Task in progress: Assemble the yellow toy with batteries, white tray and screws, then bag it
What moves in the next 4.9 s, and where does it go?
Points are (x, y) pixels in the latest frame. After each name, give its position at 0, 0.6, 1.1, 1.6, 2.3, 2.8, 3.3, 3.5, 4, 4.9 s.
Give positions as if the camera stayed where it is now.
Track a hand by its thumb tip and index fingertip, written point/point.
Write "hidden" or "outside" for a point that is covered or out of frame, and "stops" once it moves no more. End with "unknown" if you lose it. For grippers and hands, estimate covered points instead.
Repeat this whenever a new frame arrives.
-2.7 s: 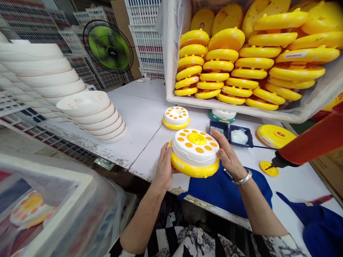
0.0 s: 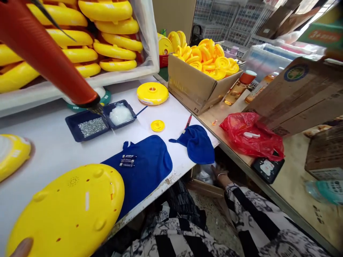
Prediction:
clear plastic bag: hidden (209, 173) (210, 178) (195, 195) (177, 218) (176, 227) (172, 211) (182, 220) (176, 215) outside

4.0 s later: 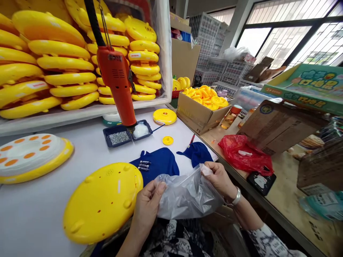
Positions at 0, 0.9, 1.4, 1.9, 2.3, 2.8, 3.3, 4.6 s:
clear plastic bag: (186, 195) (190, 215) (189, 216) (183, 218) (188, 226) (204, 237) (211, 215) (214, 231)
left hand: (165, 184)/(165, 192) (161, 186)/(158, 203) (173, 195)/(177, 199) (171, 189)/(167, 199) (179, 206)/(173, 200) (185, 187)/(186, 198) (197, 209)/(193, 217) (182, 221)/(189, 220)
right hand: (200, 170)/(212, 177) (191, 181)/(185, 155) (172, 171)/(172, 177) (195, 188)/(192, 184) (193, 184)/(199, 188) (197, 189)/(204, 197) (207, 190)/(204, 196) unknown

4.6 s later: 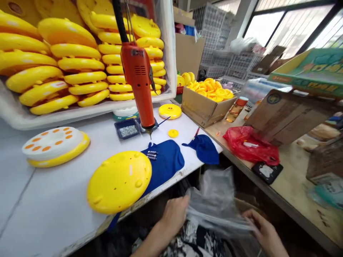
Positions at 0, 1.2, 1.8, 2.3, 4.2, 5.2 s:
round yellow toy with white orange-dotted tray and yellow hub: (120, 181) (120, 181) (112, 173) (107, 158) (226, 212) (224, 220)
clear plastic bag: (217, 206) (151, 220) (146, 209) (142, 192) (193, 191) (227, 176)
left hand: (188, 196)/(194, 197) (113, 228)/(110, 204) (105, 211)/(102, 200) (117, 181)/(124, 171) (199, 174)/(207, 168) (216, 163)/(218, 169)

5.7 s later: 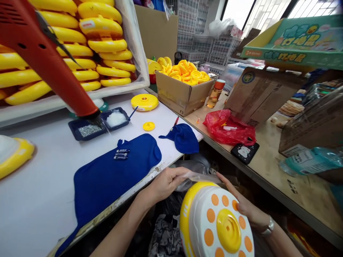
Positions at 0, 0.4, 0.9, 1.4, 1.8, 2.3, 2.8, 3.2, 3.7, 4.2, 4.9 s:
round yellow toy with white orange-dotted tray and yellow hub: (216, 224) (204, 210) (198, 199) (171, 209) (126, 254) outside outside outside outside outside outside
clear plastic bag: (196, 178) (187, 176) (185, 197) (166, 214) outside outside outside outside outside outside outside
left hand: (188, 175)/(194, 176) (191, 195)/(193, 190) outside outside outside outside outside outside outside outside outside
right hand: (241, 204)/(217, 175) (225, 197)/(216, 181) (216, 199)/(213, 194) (195, 205)/(197, 198) (189, 199)/(189, 206) (177, 213)/(181, 219) (158, 233)/(153, 235) (144, 244)/(148, 241) (137, 239)/(133, 245) (141, 214)/(141, 223) (141, 203)/(147, 212)

